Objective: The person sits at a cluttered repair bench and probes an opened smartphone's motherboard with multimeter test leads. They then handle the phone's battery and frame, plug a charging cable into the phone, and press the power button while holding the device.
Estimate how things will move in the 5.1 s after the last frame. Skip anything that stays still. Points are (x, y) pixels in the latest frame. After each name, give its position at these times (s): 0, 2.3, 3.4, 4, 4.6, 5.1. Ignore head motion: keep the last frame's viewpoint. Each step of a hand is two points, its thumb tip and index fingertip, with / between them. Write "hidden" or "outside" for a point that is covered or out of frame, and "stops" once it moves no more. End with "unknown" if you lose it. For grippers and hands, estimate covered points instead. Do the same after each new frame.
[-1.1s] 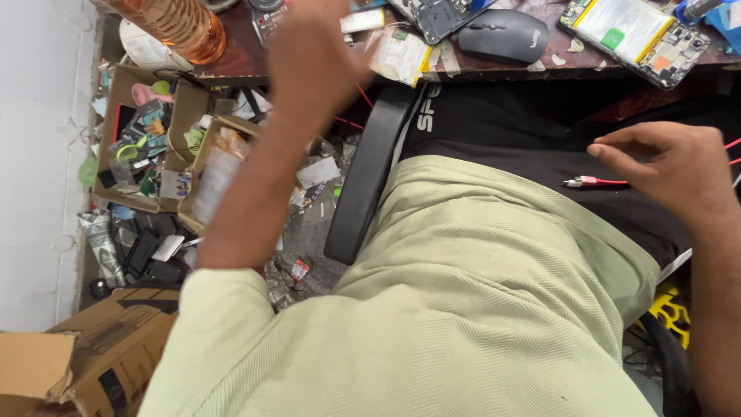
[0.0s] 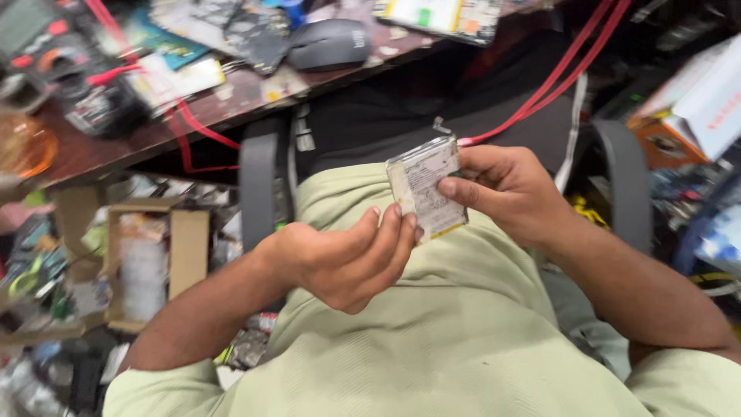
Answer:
opened smartphone: (438, 14) (484, 7) (471, 182) (468, 187) (460, 183) (462, 180)
worn silver phone battery: (427, 189) (595, 120) (482, 231) (489, 240) (484, 244) (484, 232)
left hand: (405, 234)/(405, 219) (491, 41)/outside (478, 201)/(462, 170) (479, 202)/(464, 176) (471, 198)/(476, 182) (474, 192)/(460, 160)
right hand: (447, 188)/(429, 169) (604, 107)/(599, 84) (490, 229)/(505, 203) (500, 230)/(508, 209) (496, 235)/(507, 212) (494, 218)/(509, 201)

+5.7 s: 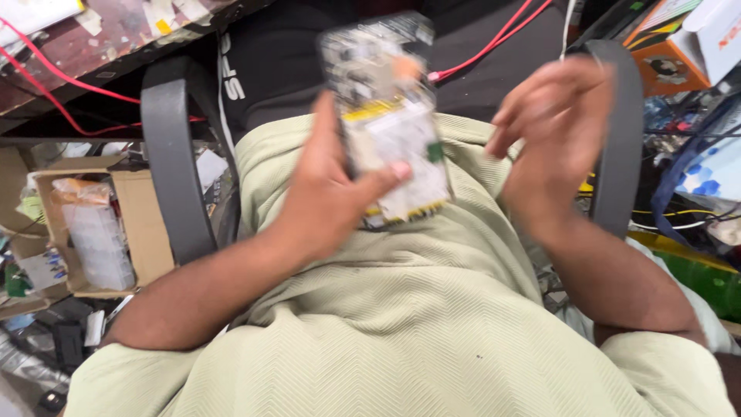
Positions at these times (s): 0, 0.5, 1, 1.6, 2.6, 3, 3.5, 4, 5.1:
opened smartphone: (384, 122) outside outside outside outside outside outside outside outside
worn silver phone battery: (396, 160) (365, 2) outside outside outside outside hidden hidden hidden
red charging cable: (480, 54) (522, 10) outside outside outside outside outside (515, 32) (500, 47)
left hand: (403, 168)/(371, 89) outside outside outside outside outside outside (503, 8)/(511, 6) (459, 156)/(459, 135)
right hand: (538, 95)/(545, 84) (427, 87)/(428, 74) (485, 40)/(461, 22) (485, 38)/(461, 24) (495, 9)/outside (464, 62)/outside (504, 19)/outside outside outside

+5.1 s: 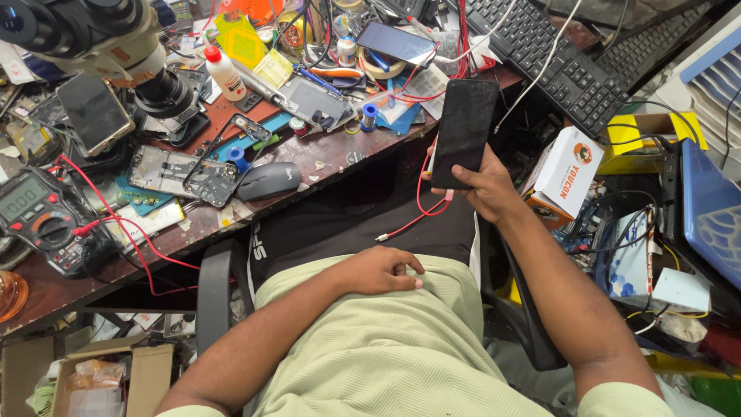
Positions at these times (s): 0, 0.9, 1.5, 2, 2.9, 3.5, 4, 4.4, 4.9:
opened smartphone: (463, 133) (464, 136) (465, 136) (465, 133) (461, 139) (488, 133) stops
red charging cable: (428, 213) (428, 215) (430, 215) (429, 218) (430, 221) (454, 225) (448, 224) stops
right hand: (451, 165)/(451, 133) (452, 167)/(451, 135) (452, 168)/(451, 137) (450, 170)/(451, 138) (449, 174)/(448, 145) (492, 158)/(466, 135) (486, 156)/(464, 130) stops

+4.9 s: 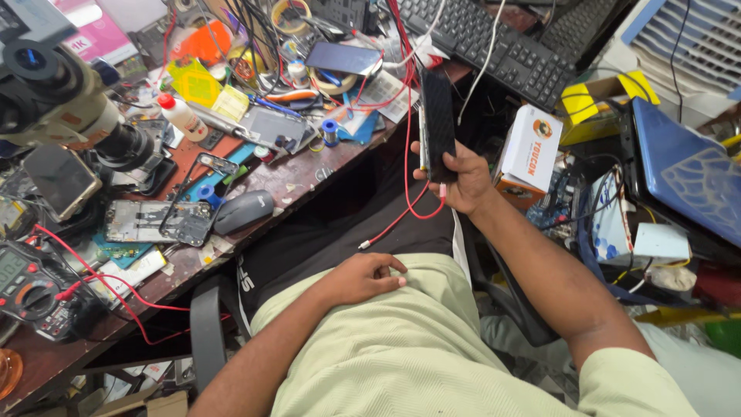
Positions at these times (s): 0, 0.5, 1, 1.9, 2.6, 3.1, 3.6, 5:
opened smartphone: (438, 125) (437, 126) (437, 127) (454, 116) (429, 123) (343, 215) (345, 224) (334, 209)
worn silver phone battery: hidden hidden hidden hidden hidden (358, 211) (368, 224) (351, 201)
red charging cable: (423, 217) (422, 217) (421, 218) (407, 198) (407, 205) (422, 182) (429, 186) (422, 175)
left hand: (403, 282)/(403, 273) (402, 286)/(404, 275) (401, 287)/(402, 276) (398, 287)/(397, 276) (394, 286)/(398, 275) (388, 250)/(366, 199) (366, 228)/(362, 197) (330, 207)/(341, 187)
right hand: (441, 146)/(416, 124) (440, 148)/(415, 131) (442, 150)/(418, 126) (447, 135)/(434, 110) (423, 153)/(422, 120) (380, 229)/(358, 202) (380, 249)/(355, 216) (407, 217)/(400, 192)

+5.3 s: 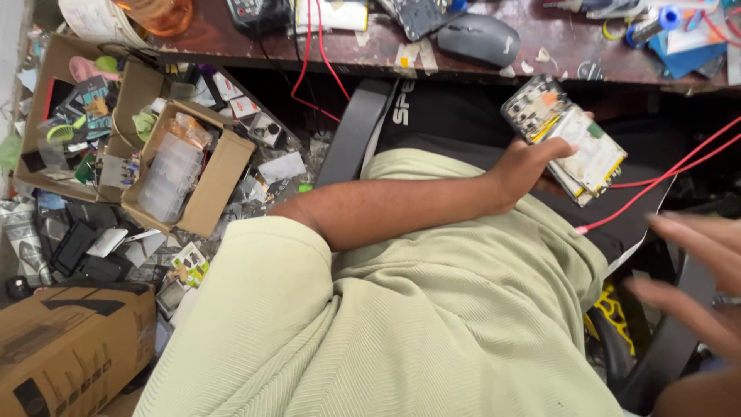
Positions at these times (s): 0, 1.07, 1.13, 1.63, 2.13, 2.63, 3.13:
opened smartphone: (564, 139) (571, 181) (572, 183) (565, 192) (582, 190) (560, 130) (543, 117)
worn silver phone battery: (585, 151) (585, 207) (583, 211) (582, 237) (581, 231) (641, 152) hidden
left hand: (570, 147)/(588, 119) (566, 205)/(601, 173) (566, 209)/(601, 176) (563, 232)/(600, 190) (566, 228)/(583, 207) (594, 152)/(585, 118) (556, 135)/(566, 97)
right hand: (607, 286)/(631, 225) (682, 323)/(719, 317) (685, 314)/(721, 309) (616, 204)/(627, 206) (599, 199)/(626, 201) (629, 149)/(661, 130) unknown

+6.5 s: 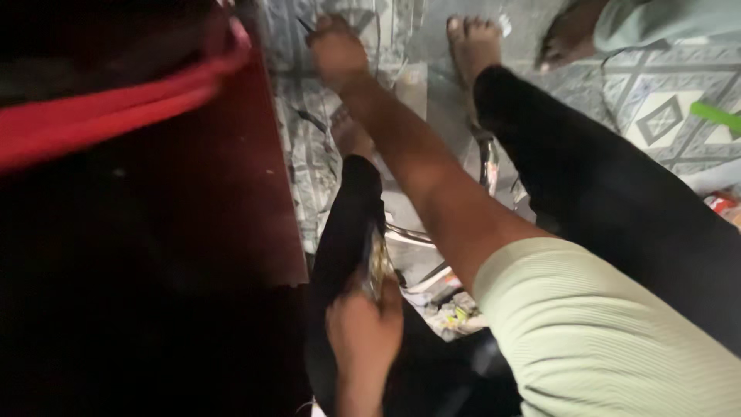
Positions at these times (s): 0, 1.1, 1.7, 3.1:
opened smartphone: (376, 264) outside outside outside
left hand: (393, 282)/(379, 277) outside outside outside

